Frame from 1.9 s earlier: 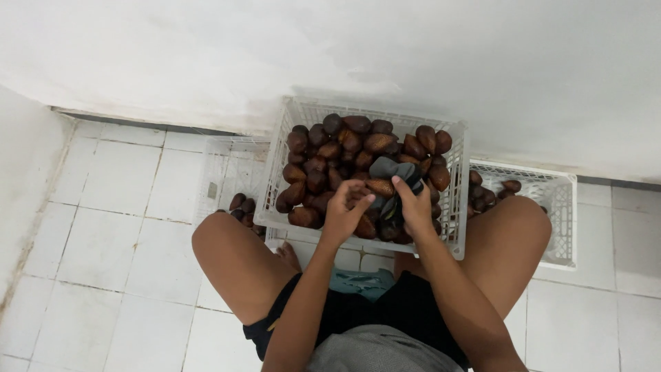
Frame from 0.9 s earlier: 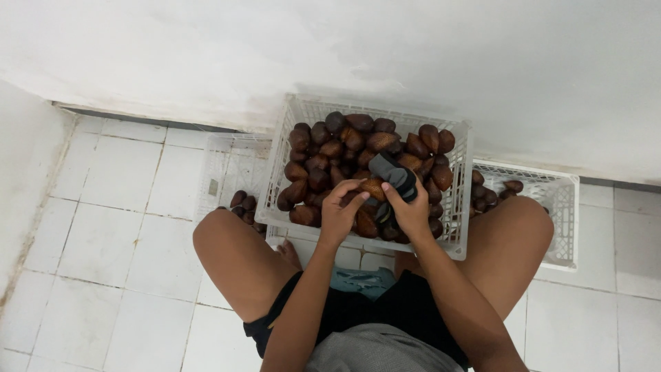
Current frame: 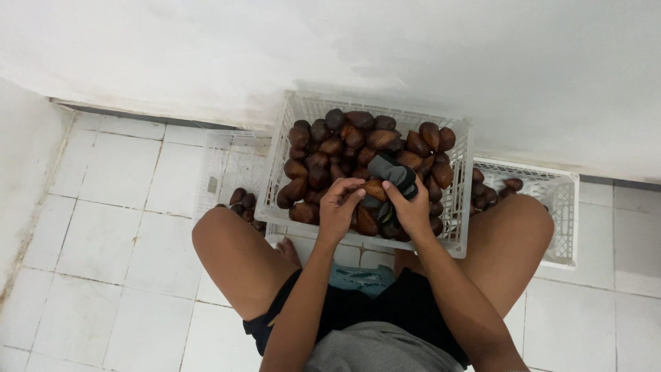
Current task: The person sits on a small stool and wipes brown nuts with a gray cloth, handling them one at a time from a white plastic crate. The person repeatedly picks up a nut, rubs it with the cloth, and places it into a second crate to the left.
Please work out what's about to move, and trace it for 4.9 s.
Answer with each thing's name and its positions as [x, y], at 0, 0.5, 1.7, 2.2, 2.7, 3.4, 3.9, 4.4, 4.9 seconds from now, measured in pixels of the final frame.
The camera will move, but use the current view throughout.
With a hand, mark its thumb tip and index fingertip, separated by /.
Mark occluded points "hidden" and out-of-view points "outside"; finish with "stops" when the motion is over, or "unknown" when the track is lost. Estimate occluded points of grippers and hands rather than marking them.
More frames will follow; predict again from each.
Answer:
gray cloth: [393, 175] [394, 177] [399, 173] [404, 172] [383, 189] [398, 177] [395, 186] [398, 178] [402, 188]
brown nut: [375, 189] [376, 192] [373, 185] [372, 190] [366, 197] [373, 194] [378, 205] [373, 188] [376, 191]
left hand: [364, 187]/[364, 181] [366, 190]/[365, 185] [375, 192]/[369, 171] [375, 197]/[367, 181] [376, 202]/[372, 190] [378, 200]/[368, 185] [387, 211]/[381, 200] [370, 191]/[368, 180] [371, 192]/[373, 181]
right hand: [387, 183]/[393, 173] [388, 182]/[394, 173] [401, 176]/[403, 165] [410, 181]/[417, 166] [369, 191]/[376, 179] [390, 188]/[399, 168] [399, 174]/[394, 186] [404, 170]/[406, 169] [398, 173]/[397, 177]

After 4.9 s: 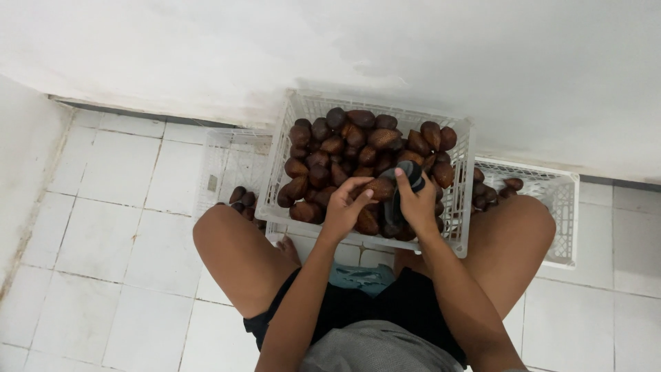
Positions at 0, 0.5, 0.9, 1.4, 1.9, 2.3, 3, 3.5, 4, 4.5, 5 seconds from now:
gray cloth: [404, 186] [379, 179] [400, 174] [389, 180] [398, 182] [397, 179] [395, 177] [381, 182] [377, 179] [375, 184] [394, 187]
brown nut: [377, 189] [364, 188] [373, 188] [375, 197] [374, 193] [374, 193] [379, 196] [372, 199] [362, 197] [361, 201] [378, 206]
left hand: [372, 190]/[374, 179] [371, 193]/[366, 178] [379, 194]/[371, 179] [386, 203]/[384, 188] [386, 200]/[373, 184] [384, 201]/[372, 185] [384, 204]/[379, 190] [381, 203]/[381, 194] [371, 199]/[369, 192] [371, 199]/[369, 196] [389, 214]/[386, 199]
right hand: [400, 171]/[398, 175] [368, 193]/[372, 167] [410, 173]/[402, 164] [391, 177]/[390, 179] [410, 178]/[415, 176] [413, 165]/[416, 164] [411, 153]/[418, 161] [385, 177]/[385, 175] [373, 186]/[373, 168] [368, 190]/[369, 174] [396, 173]/[401, 198]

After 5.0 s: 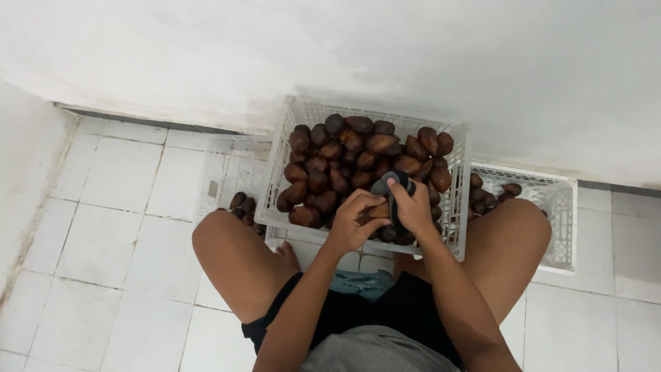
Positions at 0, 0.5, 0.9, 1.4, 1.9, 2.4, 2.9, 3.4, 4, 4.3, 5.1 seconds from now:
gray cloth: [393, 191] [394, 180] [383, 187] [398, 186] [371, 186] [397, 184] [388, 190] [387, 190] [396, 183] [395, 188] [392, 188]
brown nut: [377, 210] [367, 193] [374, 208] [380, 201] [357, 199] [369, 188] [367, 188] [367, 189] [362, 188] [360, 189] [370, 201]
left hand: [388, 217]/[385, 203] [377, 202]/[371, 188] [381, 210]/[384, 208] [381, 206]/[382, 193] [368, 202]/[363, 195] [360, 191]/[361, 182] [370, 195]/[361, 181] [370, 193]/[363, 178] [365, 190]/[358, 178] [367, 192]/[361, 176] [373, 210]/[369, 190]
right hand: [394, 177]/[399, 202] [389, 189]/[397, 169] [389, 176]/[392, 201] [412, 171]/[406, 202] [364, 198]/[366, 174] [408, 163]/[422, 173] [393, 177]/[389, 191] [393, 176]/[389, 192] [422, 177]/[413, 175] [417, 167]/[403, 169] [415, 184]/[438, 159]

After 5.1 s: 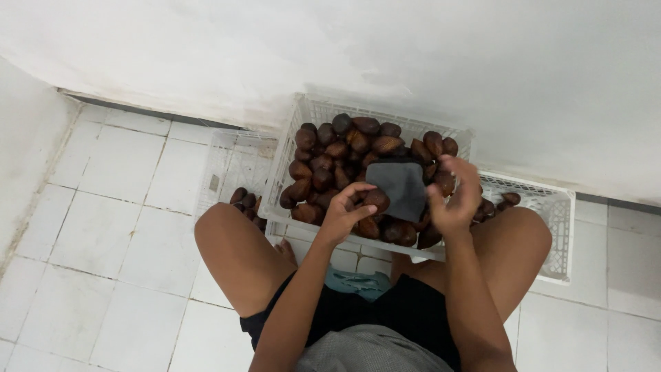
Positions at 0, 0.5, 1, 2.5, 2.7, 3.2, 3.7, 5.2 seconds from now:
gray cloth: [398, 188] [394, 202] [403, 182] [372, 177] [337, 160] [222, 186] [258, 205] [205, 174]
brown nut: [375, 200] [370, 203] [372, 197] [352, 175] [325, 149] [209, 176] [259, 179] [259, 179]
left hand: [378, 209]/[375, 189] [372, 211]/[370, 191] [378, 209]/[370, 188] [326, 181]/[333, 171] [244, 174]/[253, 166] [130, 185]/[114, 157] [126, 155]/[112, 138] [179, 131]/[187, 151]
right hand: [423, 185]/[447, 162] [397, 207]/[391, 180] [409, 192]/[427, 174] [355, 177]/[372, 151] [326, 149]/[335, 134] [206, 171]/[209, 170] [244, 191]/[263, 201] [186, 191]/[202, 160]

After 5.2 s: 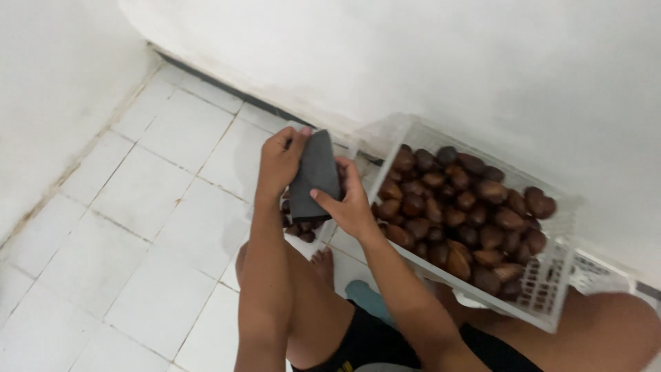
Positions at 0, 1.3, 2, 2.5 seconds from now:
gray cloth: [315, 176] [528, 236] [587, 235] [584, 236]
brown nut: hidden hidden [432, 205] [451, 209]
left hand: [308, 128]/[305, 149] [494, 215]/[496, 199] [425, 224]/[432, 201] [450, 218]/[451, 205]
right hand: [310, 191]/[325, 163] [540, 250]/[547, 225] [622, 246]/[602, 227] [616, 246]/[612, 227]

